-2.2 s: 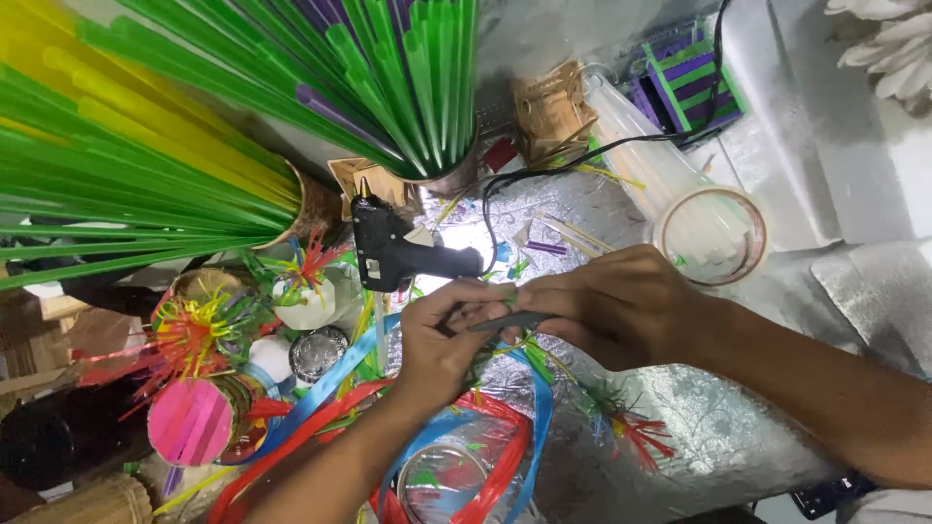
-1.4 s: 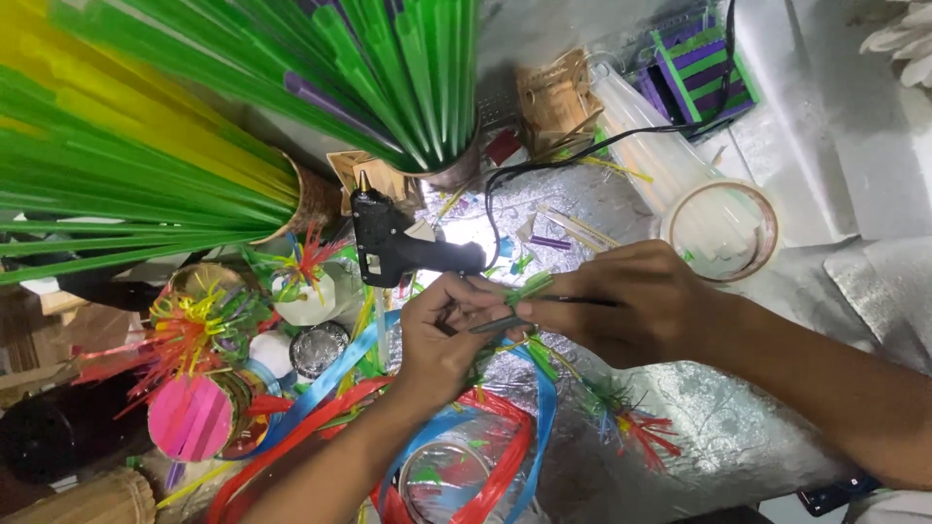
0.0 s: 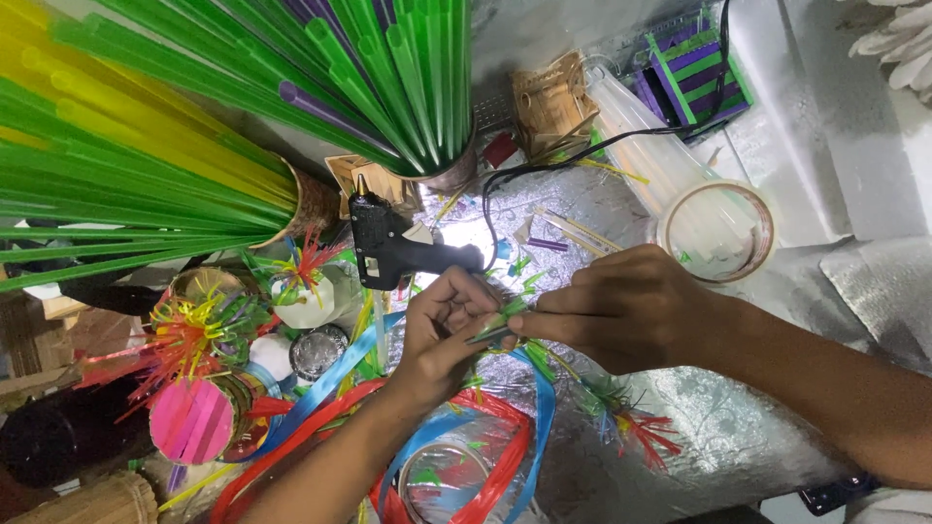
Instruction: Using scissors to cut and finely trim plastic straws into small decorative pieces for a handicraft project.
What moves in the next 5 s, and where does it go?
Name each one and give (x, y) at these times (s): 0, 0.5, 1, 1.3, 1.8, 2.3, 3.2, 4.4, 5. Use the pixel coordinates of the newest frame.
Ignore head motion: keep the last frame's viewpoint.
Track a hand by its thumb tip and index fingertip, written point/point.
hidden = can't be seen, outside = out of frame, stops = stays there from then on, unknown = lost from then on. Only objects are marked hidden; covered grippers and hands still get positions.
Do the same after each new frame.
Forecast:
dark metal scissors: (527, 320) (523, 333) (522, 339) (521, 339) (518, 351) (515, 352) (561, 290) (576, 312) (567, 310)
small fringed green straw piece: (510, 311) (508, 320) (506, 326) (506, 326) (508, 332) (506, 335) (499, 306) (526, 306) (520, 302)
left hand: (498, 319)/(495, 311) (499, 323)/(488, 316) (503, 327)/(478, 322) (498, 331)/(471, 319) (502, 339)/(478, 321) (503, 340)/(476, 318) (486, 317)/(451, 302) (527, 320)/(527, 295) (521, 313)/(520, 284)
right hand: (550, 323)/(518, 333) (546, 328)/(518, 339) (544, 333)/(519, 342) (547, 332)/(528, 342) (541, 340)/(509, 354) (548, 349)/(515, 356) (579, 296)/(556, 299) (534, 309)/(528, 309) (530, 301)/(531, 304)

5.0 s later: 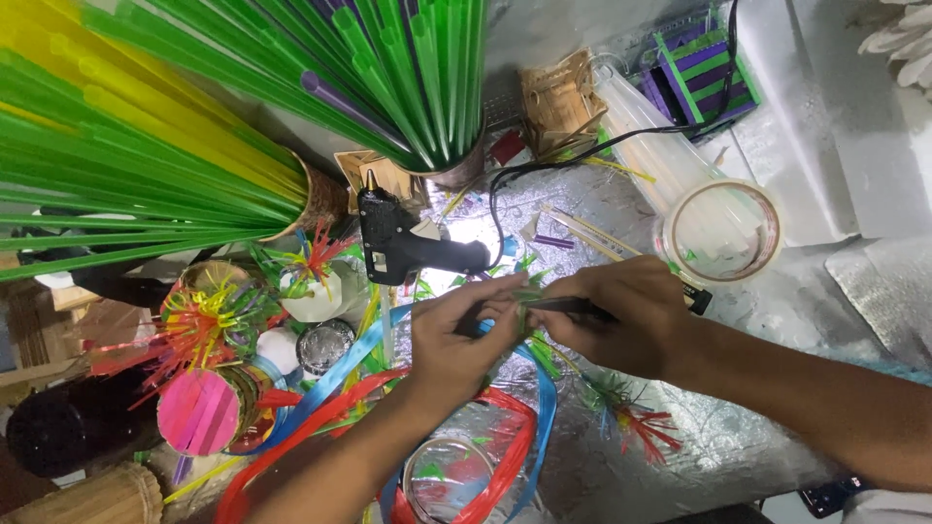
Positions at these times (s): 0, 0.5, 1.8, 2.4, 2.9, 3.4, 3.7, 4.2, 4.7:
dark metal scissors: (574, 306) (573, 308) (566, 349) (567, 326) (573, 319) (570, 331) (567, 341) (546, 320) (535, 328)
left hand: (526, 310)/(526, 281) (526, 305)/(532, 285) (518, 317)/(517, 296) (520, 317)/(520, 295) (524, 316)/(525, 296) (518, 317)/(525, 301) (509, 307)/(522, 300) (496, 300)/(505, 284) (502, 319)/(492, 314)
right hand: (537, 296)/(538, 300) (549, 326)/(534, 298) (550, 318)/(522, 317) (535, 305)/(526, 305) (547, 297)/(534, 287) (553, 299)/(544, 302) (561, 291)/(532, 306) (556, 332)/(532, 295) (536, 338)/(531, 310)

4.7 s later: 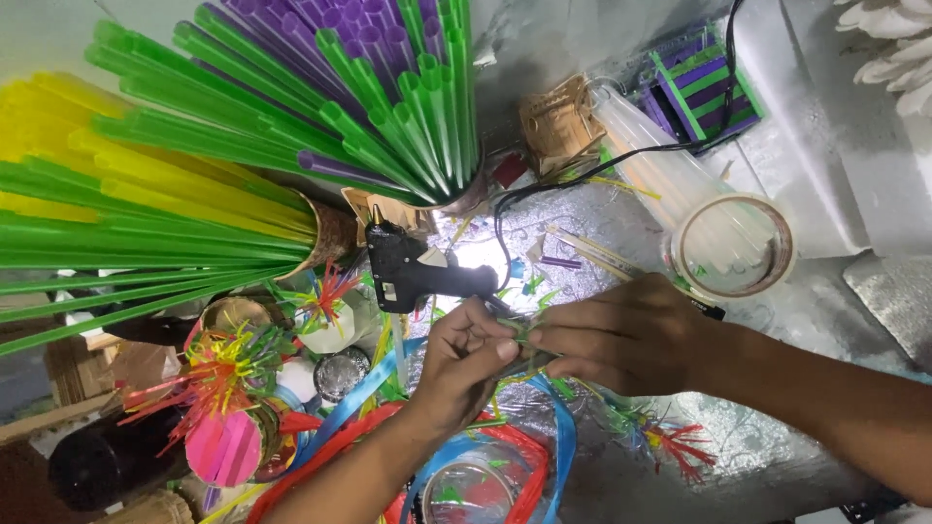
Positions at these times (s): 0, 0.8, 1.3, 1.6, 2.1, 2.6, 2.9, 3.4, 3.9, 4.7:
dark metal scissors: (545, 358) (539, 356) (541, 358) (551, 345) (549, 342) (552, 334) (571, 317) (552, 328) (543, 343) (541, 351)
small fringed green straw piece: (523, 333) (519, 339) (521, 343) (512, 344) (513, 341) (511, 335) (501, 331) (505, 331) (515, 335) (519, 332)
left hand: (513, 346)/(502, 341) (520, 350)/(505, 352) (523, 354)/(506, 353) (520, 357)/(495, 352) (513, 363)/(484, 355) (510, 355)/(484, 353) (508, 345)/(487, 346) (501, 341)/(494, 340) (511, 344)/(508, 342) (505, 337)/(500, 337)
right hand: (546, 367)/(539, 340) (546, 359)/(533, 340) (565, 344)/(537, 348) (577, 337)/(530, 352) (555, 336)/(523, 349) (550, 322)/(532, 339) (582, 321)/(575, 297) (568, 331)/(548, 307) (568, 344)/(529, 318) (564, 346)/(536, 341)

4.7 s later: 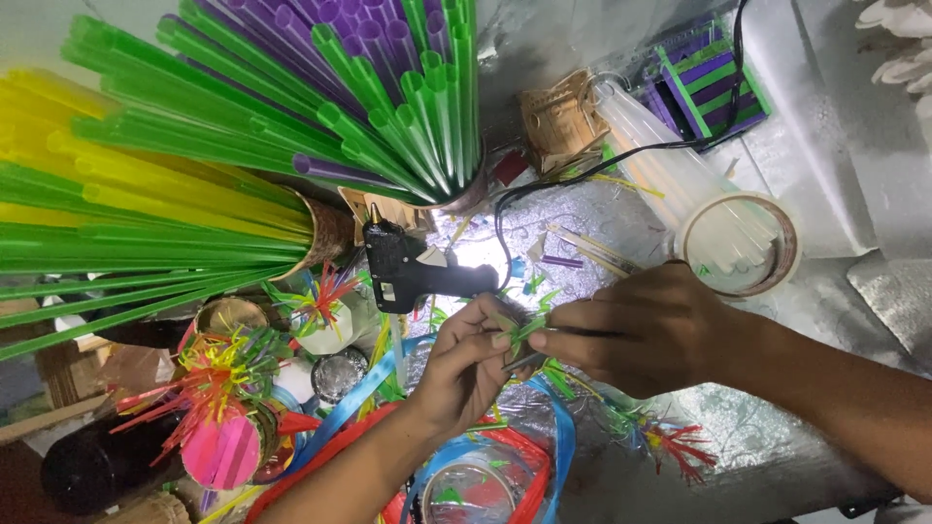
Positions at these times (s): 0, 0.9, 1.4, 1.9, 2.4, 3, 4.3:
dark metal scissors: (545, 354) (538, 349) (537, 345) (540, 350) (542, 349) (546, 335) (542, 337)
left hand: (506, 338)/(502, 338) (516, 343)/(524, 325) (528, 349)/(521, 330) (527, 357)/(516, 340) (529, 359)/(518, 348) (514, 351)/(503, 356) (507, 340)/(500, 338)
right hand: (568, 349)/(540, 344) (564, 346)/(546, 344) (558, 346)/(545, 341) (553, 356)/(541, 343) (571, 341)/(537, 351) (575, 326)/(536, 339) (574, 337)/(539, 324)

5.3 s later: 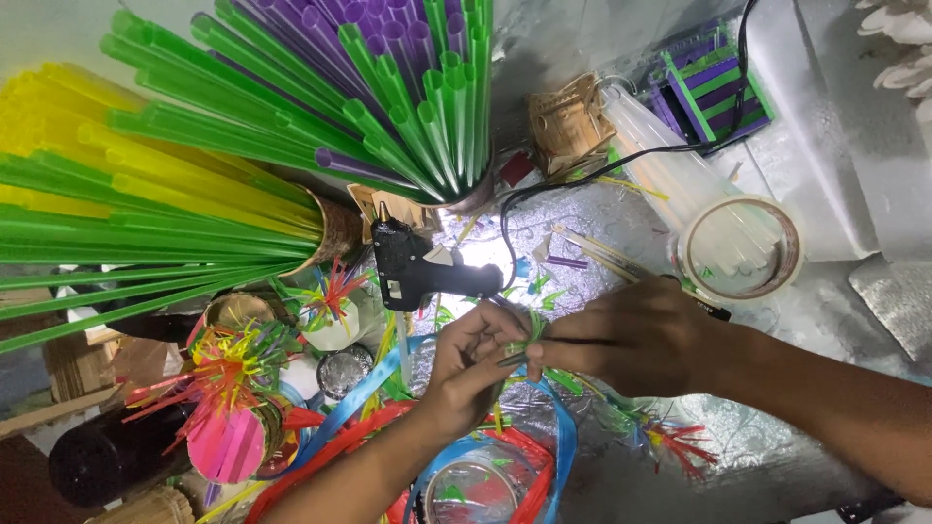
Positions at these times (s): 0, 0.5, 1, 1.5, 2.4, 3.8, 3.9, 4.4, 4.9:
dark metal scissors: (542, 352) (543, 343) (551, 328) (563, 338) (541, 352) (560, 322) (570, 319) (567, 330) (572, 357)
small fringed green straw piece: (527, 341) (524, 336) (523, 327) (510, 325) (524, 340) (520, 326) (522, 328) (523, 323) (544, 340)
left hand: (521, 361)/(521, 344) (527, 356)/(533, 356) (519, 348)/(535, 347) (502, 337)/(496, 338) (517, 348)/(510, 347) (519, 339)/(509, 352) (519, 339)/(509, 354) (515, 340)/(506, 336) (538, 350)/(533, 337)
right hand: (564, 337)/(536, 355) (555, 348)/(530, 350) (553, 331)/(536, 335) (582, 345)/(560, 307) (567, 341)/(537, 354) (576, 314)/(539, 327) (575, 314)/(546, 324) (585, 333)/(566, 314) (560, 363)/(548, 349)

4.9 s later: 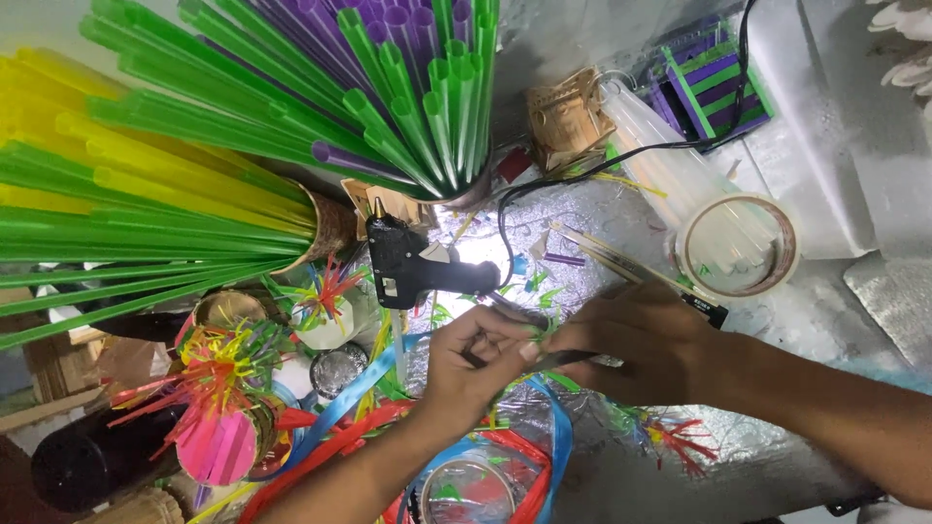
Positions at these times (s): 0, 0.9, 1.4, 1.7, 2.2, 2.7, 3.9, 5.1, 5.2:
dark metal scissors: (571, 357) (570, 357) (563, 379) (564, 348) (553, 345) (565, 332) (574, 340) (586, 338) (586, 328)
small fringed green straw piece: (542, 339) (539, 343) (534, 336) (518, 319) (519, 333) (518, 336) (515, 322) (530, 328) (529, 328)
left hand: (535, 348)/(529, 335) (533, 352)/(512, 353) (527, 349)/(507, 351) (510, 333)/(501, 334) (518, 346)/(502, 344) (518, 343)/(501, 345) (505, 330)/(495, 331) (518, 337)/(510, 331) (517, 337)/(506, 331)
right hand: (559, 363)/(546, 349) (565, 355)/(562, 344) (568, 366)/(560, 357) (572, 364)/(555, 331) (572, 342)/(536, 333) (569, 323)/(530, 339) (566, 362)/(551, 319) (574, 338)/(551, 333) (578, 331)/(552, 322)

